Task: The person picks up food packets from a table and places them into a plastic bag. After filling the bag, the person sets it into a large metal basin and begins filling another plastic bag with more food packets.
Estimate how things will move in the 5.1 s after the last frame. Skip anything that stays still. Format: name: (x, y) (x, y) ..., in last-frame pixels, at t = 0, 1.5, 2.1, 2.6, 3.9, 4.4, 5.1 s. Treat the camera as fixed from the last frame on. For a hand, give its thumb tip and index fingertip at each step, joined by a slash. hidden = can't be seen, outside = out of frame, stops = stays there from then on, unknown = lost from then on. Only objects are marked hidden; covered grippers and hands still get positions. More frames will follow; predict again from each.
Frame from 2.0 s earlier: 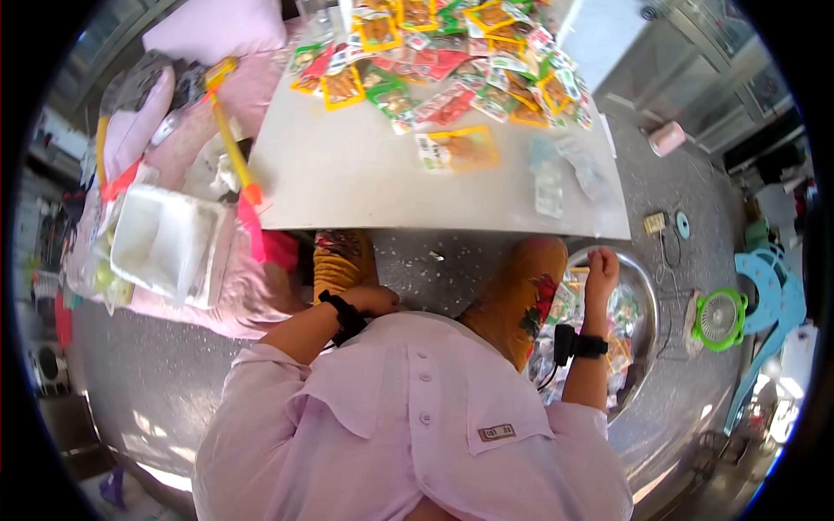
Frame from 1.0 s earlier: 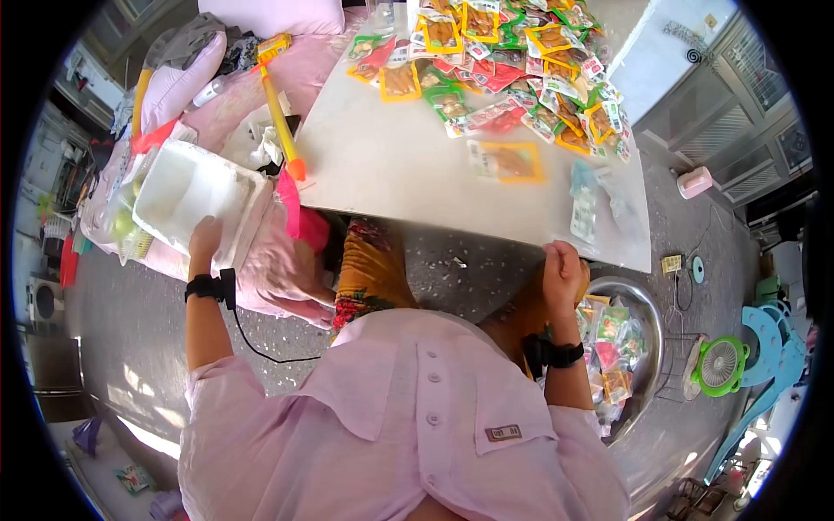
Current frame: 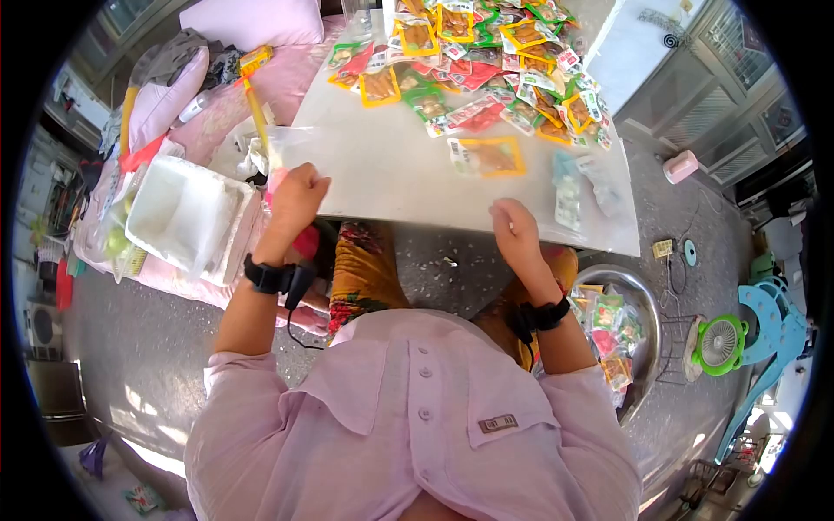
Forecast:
clear plastic bag: (289, 151) (390, 154) (390, 155) (386, 154) (382, 158) (383, 155) (393, 161)
yellow food packet: (487, 156) (486, 153) (482, 153) (466, 163) (452, 166) (446, 164) (479, 211)
left hand: (326, 182)/(311, 187) (412, 193)/(409, 191) (410, 191)/(408, 190) (408, 188)/(406, 186) (420, 195)/(413, 194) (422, 195)/(415, 194) (427, 192)/(421, 192)
right hand: (496, 212)/(496, 204) (452, 172)/(473, 155) (480, 169)/(488, 157) (474, 191)/(480, 175) (471, 180)/(474, 176) (463, 179)/(461, 176) (510, 197)/(503, 192)

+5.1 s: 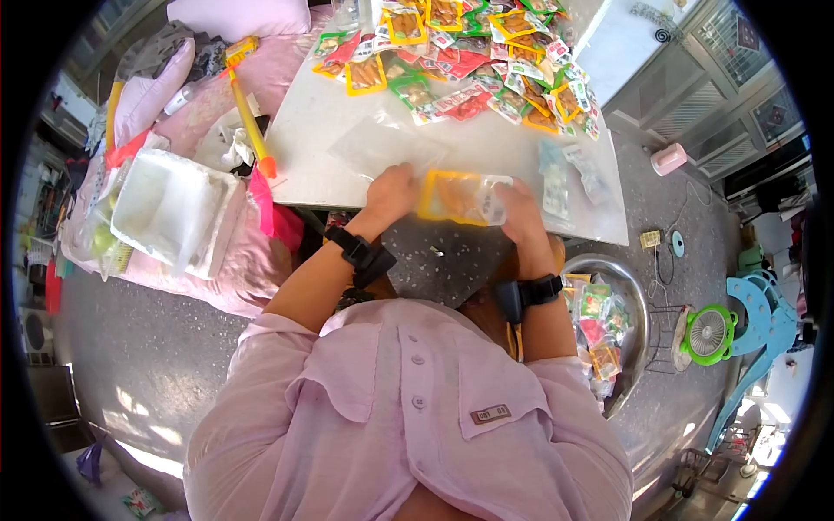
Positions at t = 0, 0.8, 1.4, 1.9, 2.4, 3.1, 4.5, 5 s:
yellow food packet: (465, 198) (416, 175) (403, 154) stops
yellow food packet: hidden hidden hidden (529, 92) (526, 95) (460, 143) (474, 204) (453, 203)
left hand: (413, 180)/(407, 180) (425, 189)/(426, 176) (417, 190)/(416, 186) (418, 191)/(415, 190) (419, 192)/(416, 191) (417, 195)/(413, 189) (415, 203)/(412, 190) (418, 192)/(415, 188)
right hand: (497, 185)/(490, 179) (450, 186)/(447, 184) (492, 148)/(491, 144) (517, 122)/(527, 111) (509, 126)/(518, 114) (474, 152)/(472, 146) (493, 209)/(494, 193) (465, 194)/(460, 182)

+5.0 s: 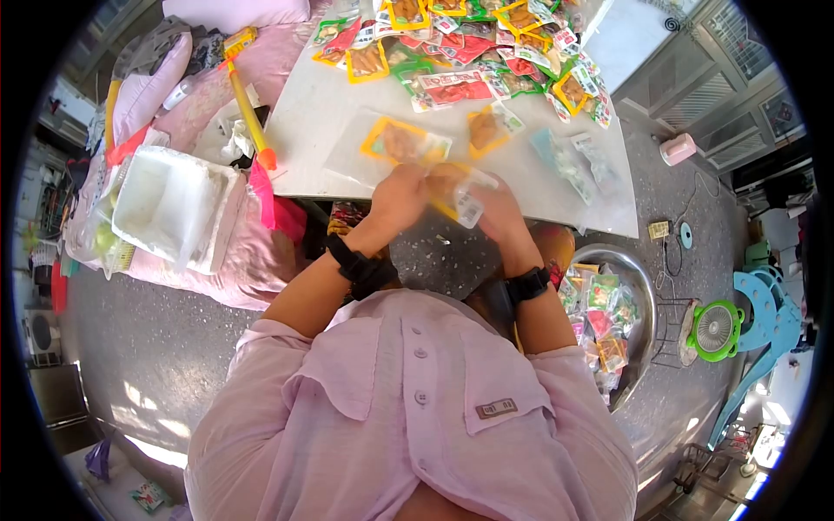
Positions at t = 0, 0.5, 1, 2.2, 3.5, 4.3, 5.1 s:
yellow food packet: (405, 145) (401, 144) (401, 141) (388, 129) (399, 141) (401, 141) hidden
yellow food packet: (459, 193) (407, 184) (381, 167) (366, 159) (371, 164) (375, 167) hidden
yellow food packet: (493, 129) (493, 129) (493, 129) (451, 141) (468, 213) (475, 207) (429, 167)
left hand: (422, 182)/(419, 178) (425, 195)/(422, 191) (424, 203)/(423, 188) (417, 151)/(403, 127) (417, 199)/(418, 177) (415, 194)/(413, 189) (425, 193)/(426, 185)
right hand: (471, 184)/(466, 172) (451, 183)/(447, 182) (451, 175)/(446, 170) (498, 162)/(493, 159) (505, 222)/(494, 204) (502, 205)/(498, 195) (454, 175)/(446, 163)

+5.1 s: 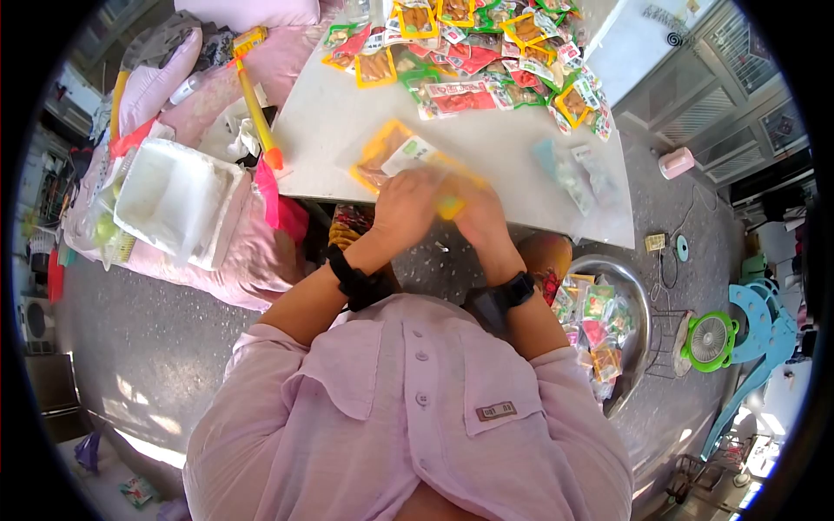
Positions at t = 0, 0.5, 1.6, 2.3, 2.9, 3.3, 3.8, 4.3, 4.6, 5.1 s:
clear plastic bag: (397, 162) (404, 164) (474, 212) (618, 288) (581, 357) (608, 346) stops
yellow food packet: (434, 173) (411, 159) hidden hidden hidden hidden hidden hidden hidden hidden
left hand: (429, 198)/(430, 190) (438, 206)/(440, 196) (421, 184)/(427, 178) (428, 250)/(433, 246) (408, 284)/(408, 282) (409, 284)/(408, 283) (389, 257)/(392, 253) (218, 199)/(208, 188) (204, 208)/(195, 204) (189, 210)/(178, 201)
right hand: (458, 182)/(450, 170) (446, 183)/(438, 181) (493, 209)/(508, 165) (628, 298)/(629, 298) (598, 361)/(595, 364) (621, 351)/(620, 352) (581, 259)/(586, 256) (544, 250)/(551, 242) (552, 248)/(561, 241) (553, 222)/(572, 213)

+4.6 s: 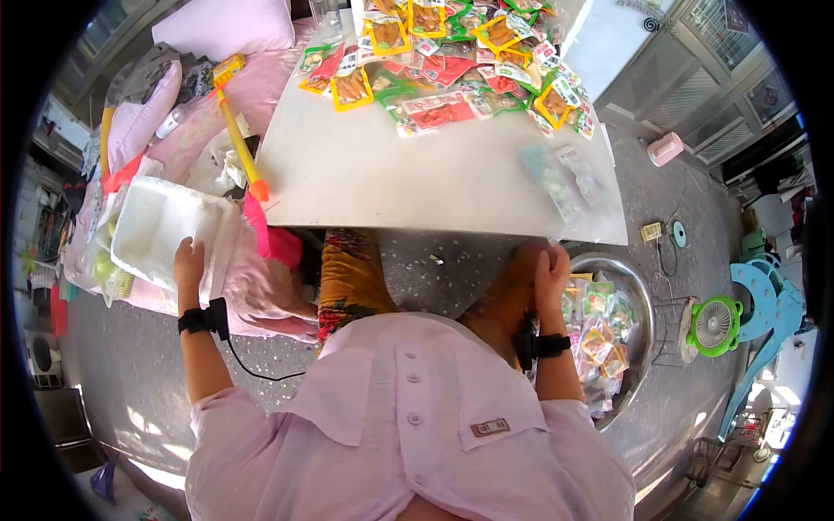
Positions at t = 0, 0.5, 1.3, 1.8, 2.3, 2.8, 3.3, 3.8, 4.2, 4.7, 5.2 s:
clear plastic bag: hidden (172, 230) (173, 237) (210, 180) (350, 183) (347, 165) (324, 146) (314, 147) (315, 147) (313, 148) (313, 155)
red and white food packet: (439, 112) (439, 112) (439, 112) (439, 112) (439, 112) (439, 112) (439, 112) (434, 107) (432, 107) (413, 122) (423, 146)
left hand: (197, 243)/(188, 239) (183, 246)/(171, 238) (173, 253)/(173, 257) (235, 209)/(234, 213) (402, 223)/(391, 225) (381, 194)/(377, 191) (379, 189)/(379, 182) stops
right hand: (542, 254)/(551, 247) (541, 229)/(560, 217) (533, 211)/(546, 200) (529, 207)/(547, 192) (412, 197)/(409, 197) (402, 190)/(404, 190) (449, 141)/(447, 127) (445, 123)/(444, 114) (440, 129)/(437, 120) (416, 132)/(430, 113) (437, 153)/(448, 146)

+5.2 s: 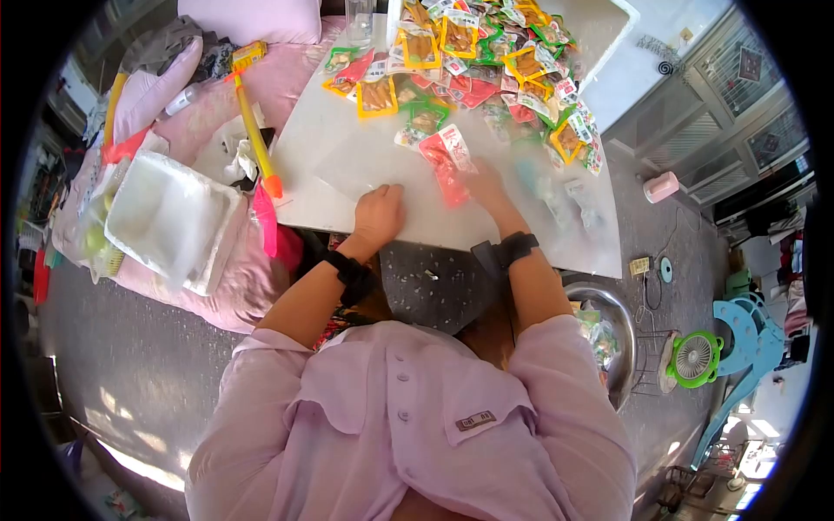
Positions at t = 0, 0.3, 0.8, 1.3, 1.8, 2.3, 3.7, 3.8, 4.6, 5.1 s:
clear plastic bag: (358, 162) (363, 165) (388, 181) (389, 180) (402, 181) (408, 177) stops
red and white food packet: (448, 165) (464, 206) (448, 214) (443, 211) (417, 181) stops
red and white food packet: hidden hidden hidden hidden hidden hidden (460, 140) (458, 145) (465, 137) (457, 184)
red food packet: (477, 91) (477, 91) (477, 91) (477, 91) (477, 91) (477, 91) (490, 158) (486, 161) stops
left hand: (396, 203)/(399, 193) (401, 203)/(401, 194) (423, 220)/(430, 208) (422, 223)/(433, 208) (428, 225)/(436, 209) (445, 137)/(448, 126) (458, 181)/(462, 172) (450, 184)/(455, 175) (456, 155)/(447, 152) (445, 193)/(450, 196)
right hand: (457, 173)/(466, 168) (481, 210)/(482, 200) (462, 207)/(458, 202) (467, 225)/(465, 223) (457, 205)/(459, 198) (483, 214)/(484, 206) (481, 216)/(484, 208) (480, 217)/(482, 210) (479, 218)/(481, 212) (466, 229)/(475, 207)

